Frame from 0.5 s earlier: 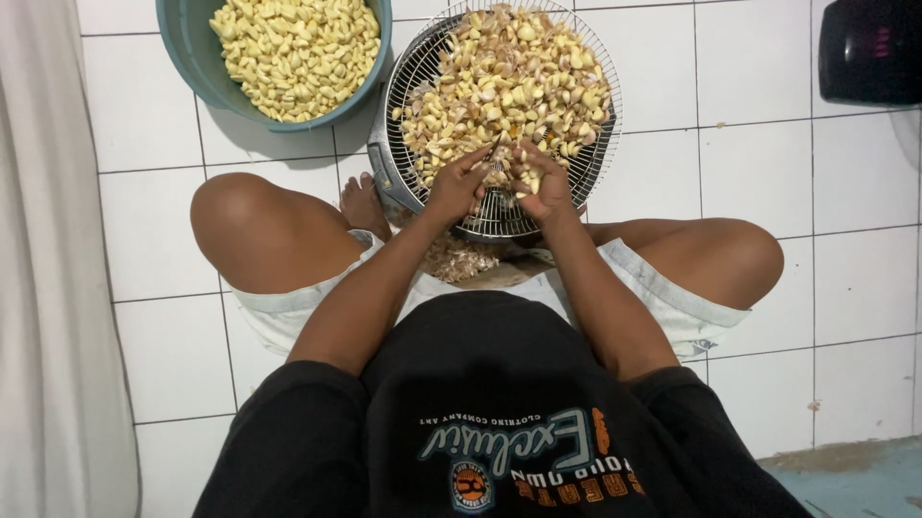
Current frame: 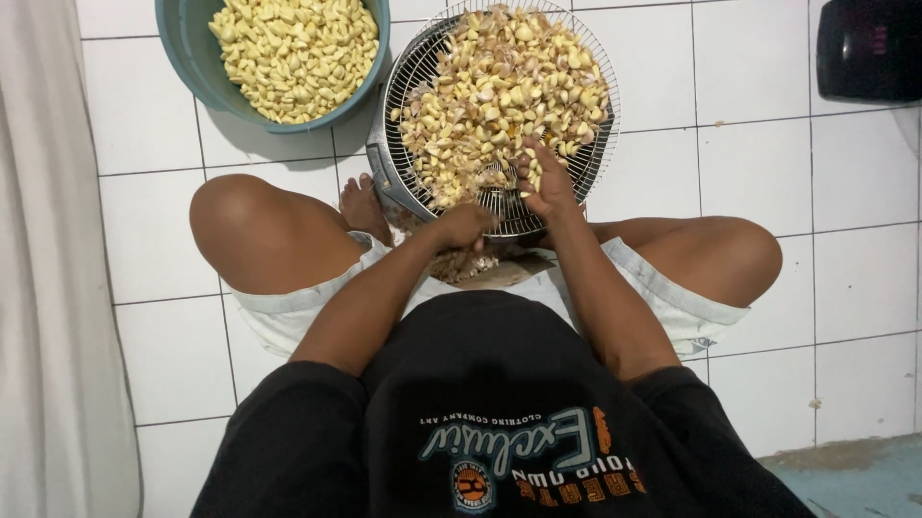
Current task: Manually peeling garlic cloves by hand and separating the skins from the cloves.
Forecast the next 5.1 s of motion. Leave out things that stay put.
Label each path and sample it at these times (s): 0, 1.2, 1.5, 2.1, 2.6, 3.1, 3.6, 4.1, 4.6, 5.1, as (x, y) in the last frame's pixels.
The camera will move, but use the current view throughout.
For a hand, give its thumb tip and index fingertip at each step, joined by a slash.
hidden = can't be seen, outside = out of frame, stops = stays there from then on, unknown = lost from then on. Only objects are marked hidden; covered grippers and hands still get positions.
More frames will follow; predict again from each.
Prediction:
small knife with dark handle: hidden (464, 193) (469, 200) (451, 180) (266, 73) (388, 124) (496, 168) (500, 169) (472, 165) (473, 164)
handful of peeled garlic cloves: (529, 173) (520, 173) (496, 183) (462, 176) hidden hidden hidden hidden hidden hidden
garlic clove: hidden hidden hidden hidden hidden (535, 161) (524, 164) (513, 167) (498, 161) (522, 168)
left hand: (502, 224)/(497, 235) (476, 180)/(478, 181) (480, 175)/(484, 184) (454, 155)/(474, 160) (241, 62)/(258, 66) (467, 152)/(459, 143) (499, 182)/(500, 155) (508, 179)/(512, 148) (482, 162)/(486, 145) (491, 176)/(490, 152)
right hand: (538, 144)/(525, 140) (539, 135)/(512, 142) (514, 146)/(486, 160) (510, 142)/(504, 132) (537, 193)/(528, 152) (534, 165)/(538, 153) (528, 149)/(534, 153) (509, 158)/(509, 157) (500, 158)/(497, 155) (537, 148)/(523, 153)

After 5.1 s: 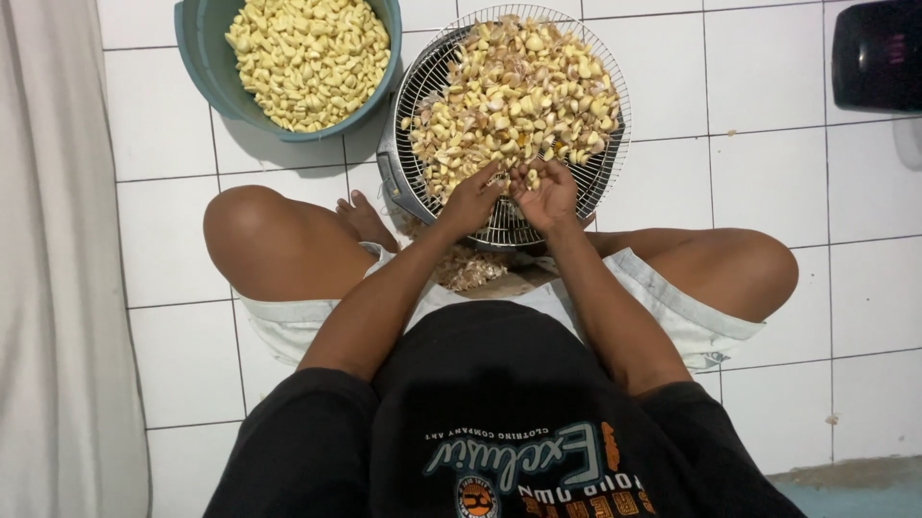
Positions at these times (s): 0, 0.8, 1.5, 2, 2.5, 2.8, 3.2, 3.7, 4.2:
garlic clove: (532, 177) (504, 197) hidden hidden hidden hidden hidden hidden hidden
left hand: (501, 186)/(500, 162) (500, 176)/(494, 168) (507, 186)/(510, 159) (490, 172)/(496, 157) (493, 179)/(498, 163) (490, 172)/(497, 160) (496, 179)/(499, 162) (491, 168)/(493, 151) (486, 167)/(485, 145)
right hand: (547, 157)/(533, 162) (503, 171)/(492, 166) (510, 164)/(514, 162) (504, 172)/(503, 165) (510, 171)/(511, 166) (512, 167)/(511, 161) (513, 168)/(507, 162) (511, 174)/(509, 162) (513, 173)/(520, 150)

